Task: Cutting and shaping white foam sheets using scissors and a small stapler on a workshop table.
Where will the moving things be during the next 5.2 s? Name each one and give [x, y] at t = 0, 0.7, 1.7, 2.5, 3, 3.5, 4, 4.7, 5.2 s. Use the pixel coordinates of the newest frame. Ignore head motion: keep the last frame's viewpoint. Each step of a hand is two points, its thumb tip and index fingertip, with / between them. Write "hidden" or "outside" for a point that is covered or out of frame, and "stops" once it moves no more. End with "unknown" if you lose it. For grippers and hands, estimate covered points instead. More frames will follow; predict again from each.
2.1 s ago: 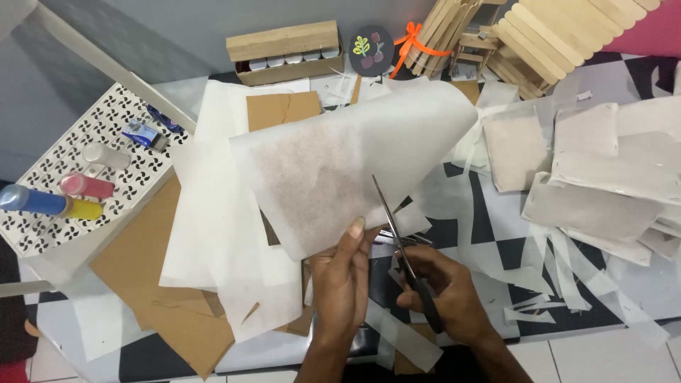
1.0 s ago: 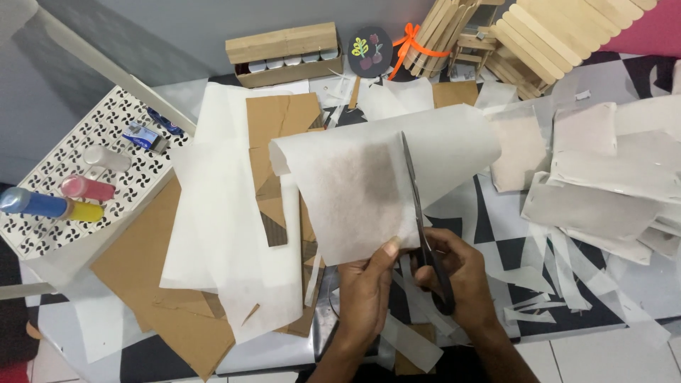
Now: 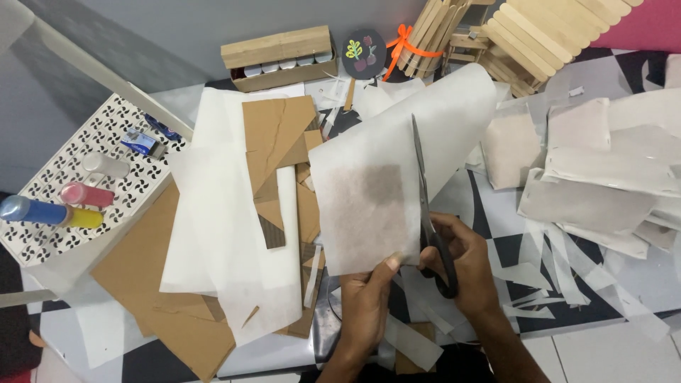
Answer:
black-handled scissors: [428, 221] [423, 247] [441, 248] [435, 241] [432, 237] [432, 235] [429, 230] [424, 224] [435, 182]
white foam sheet folded around cardboard: [368, 202] [312, 201] [304, 201] [310, 205] [317, 207] [319, 205] [329, 213] [334, 215] [299, 209]
left hand: [396, 256]/[386, 227] [309, 255]/[305, 270] [270, 264]/[279, 231] [282, 267]/[286, 240] [290, 266]/[295, 244] [289, 261]/[292, 231] [297, 264]/[304, 238] [301, 264]/[310, 242] [279, 256]/[284, 238]
right hand: [420, 253]/[417, 219] [449, 287]/[413, 260] [472, 301]/[425, 253] [458, 291]/[420, 241] [449, 287]/[417, 238] [447, 282]/[417, 240] [440, 277]/[418, 230] [421, 267]/[412, 225] [446, 208]/[447, 174]

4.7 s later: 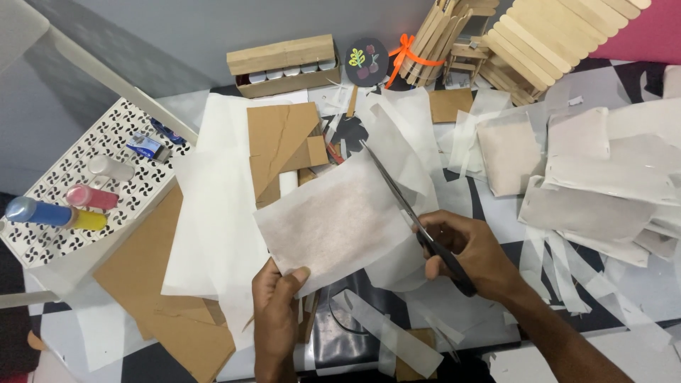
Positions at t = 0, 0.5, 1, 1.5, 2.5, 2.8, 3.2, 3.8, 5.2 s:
black-handled scissors: [424, 231] [434, 189] [449, 202] [467, 217] stops
white foam sheet folded around cardboard: [334, 221] [300, 215] [321, 210] [345, 176] [354, 174] [345, 177] [343, 176] [226, 193] [345, 192]
large white foam offcut: [404, 261] [404, 261] [404, 261] [404, 261] [404, 261] [404, 261] [404, 261] [375, 241] [431, 193]
left hand: [301, 270]/[310, 248] [279, 262]/[285, 243] [288, 246]/[299, 226] [339, 222]/[336, 205] [360, 219]/[353, 261] [350, 224]/[357, 240] [354, 224]/[332, 199] [258, 237]/[243, 234] [350, 236]/[343, 229]
right hand: [420, 274]/[412, 232] [446, 216]/[447, 182] [421, 221]/[399, 195] [373, 208]/[371, 187] [380, 214]/[370, 184] [387, 220]/[377, 204] [379, 214]/[377, 203] [391, 261]/[378, 221] [376, 269]/[373, 231]

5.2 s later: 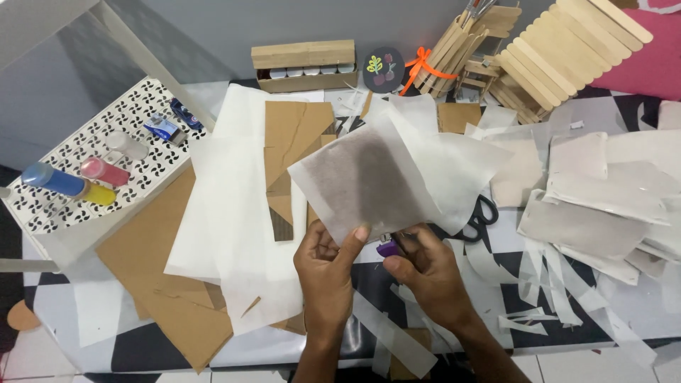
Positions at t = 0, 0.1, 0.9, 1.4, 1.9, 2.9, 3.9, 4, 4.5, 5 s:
black-handled scissors: [475, 218] [475, 218] [475, 218] [475, 218] [475, 218] [475, 219] [459, 263] [432, 259] [464, 268] [535, 160]
white foam sheet folded around cardboard: [362, 183] [365, 184] [373, 192] [328, 180] [353, 188] [321, 190] [303, 186] [293, 185] [275, 189] [287, 190]
large white foam offcut: [460, 176] [460, 176] [460, 176] [460, 176] [460, 176] [460, 176] [463, 200] [433, 200] [521, 201] [455, 170]
left hand: [364, 226]/[356, 220] [365, 227]/[357, 223] [373, 233]/[364, 222] [329, 223]/[317, 211] [348, 228]/[329, 202] [361, 222]/[337, 194] [324, 218]/[334, 213] [318, 218]/[321, 207] [326, 218]/[309, 199] [342, 222]/[336, 215]
right hand: [385, 260]/[383, 226] [384, 260]/[382, 227] [391, 258]/[387, 256] [377, 260]/[378, 227] [390, 233]/[386, 235] [470, 229]/[476, 205] [485, 276]/[435, 256] [467, 263]/[410, 244] [443, 265]/[479, 273] [480, 216]/[476, 179]

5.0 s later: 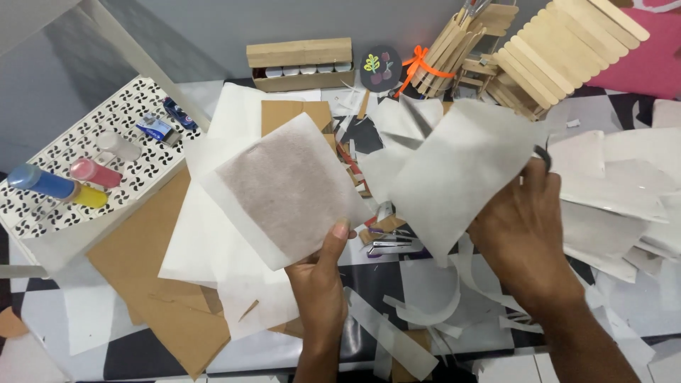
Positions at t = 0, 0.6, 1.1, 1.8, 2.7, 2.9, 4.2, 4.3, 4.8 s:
black-handled scissors: [538, 160] [429, 217] [533, 169] [390, 268] [387, 269] [406, 239] [437, 215] stops
white foam sheet folded around cardboard: [287, 191] [304, 188] [285, 186] [287, 193] [292, 192] [271, 193] [347, 184] [355, 186] [354, 187]
large white foam offcut: [460, 170] [402, 195] [430, 164] stops
left hand: [344, 223]/[337, 217] [353, 220]/[343, 200] [326, 217]/[317, 190] [342, 227]/[348, 220] [343, 225]/[359, 249] [332, 226]/[319, 204] [362, 233]/[362, 229] [364, 234]/[371, 228] [363, 234]/[362, 226]
right hand: [483, 216]/[478, 179] [421, 228]/[434, 187] [529, 218]/[510, 167] [390, 326]/[379, 272] [380, 314]/[378, 267] [413, 279]/[414, 230] [400, 238]/[392, 229] [406, 244]/[398, 239] [399, 235]/[408, 240]

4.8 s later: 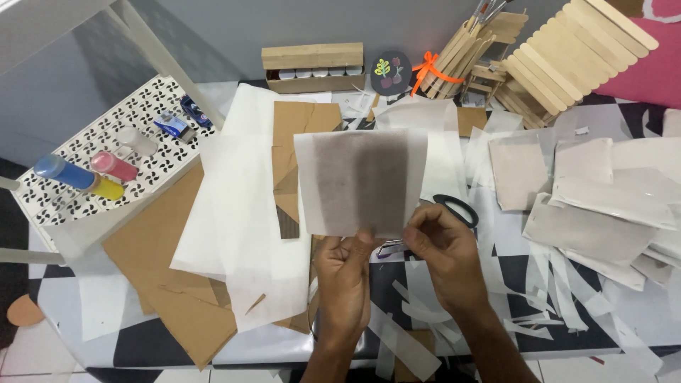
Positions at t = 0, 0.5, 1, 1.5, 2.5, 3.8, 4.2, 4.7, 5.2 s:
small purple stapler: [389, 249] [389, 249] [389, 249] [389, 249] [399, 257] [421, 248] [404, 236] [399, 242] [399, 242]
white foam sheet folded around cardboard: [360, 183] [362, 181] [355, 186] [348, 187] [343, 204] [377, 199] [337, 173] [368, 181] [362, 182]
left hand: [367, 228]/[367, 222] [370, 223]/[372, 208] [382, 233]/[376, 217] [378, 234]/[366, 263] [374, 243]/[367, 256] [350, 235]/[347, 235] [343, 227]/[337, 216] [389, 242]/[381, 237] [376, 236]/[376, 235]
right hand: [403, 230]/[411, 235] [397, 233]/[389, 226] [392, 230]/[387, 228] [389, 234]/[382, 230] [383, 273]/[384, 228] [409, 252]/[406, 237] [397, 247]/[405, 215] [409, 224]/[404, 238] [402, 223]/[399, 238]

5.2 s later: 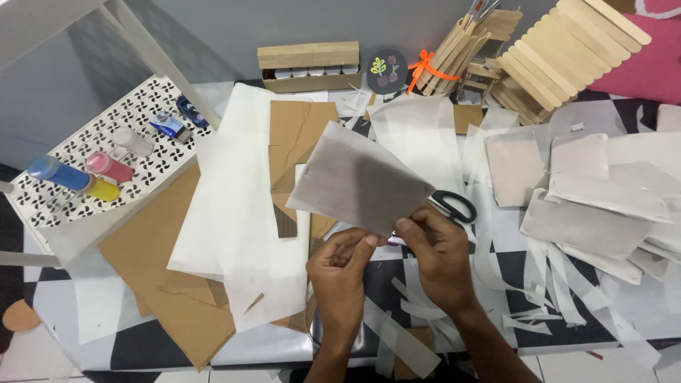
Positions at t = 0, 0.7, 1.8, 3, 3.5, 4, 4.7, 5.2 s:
small purple stapler: [395, 240] hidden [398, 237] [402, 253] [431, 229] [431, 230] [401, 245] [397, 253]
white foam sheet folded around cardboard: [360, 181] [336, 198] [314, 208] [341, 214] [382, 198] [381, 207] [337, 184] [363, 189]
left hand: [375, 235]/[375, 234] [370, 230]/[353, 208] [359, 234]/[339, 210] [383, 241]/[357, 206] [334, 231]/[320, 214] [349, 235]/[346, 238] [356, 231]/[342, 207] [378, 238]/[371, 240]
right hand: [401, 222]/[397, 236] [387, 233]/[378, 221] [394, 249]/[400, 223] [393, 262]/[387, 237] [434, 240]/[430, 236] [433, 239]/[428, 234] [383, 255]/[382, 233] [393, 240]/[388, 242]

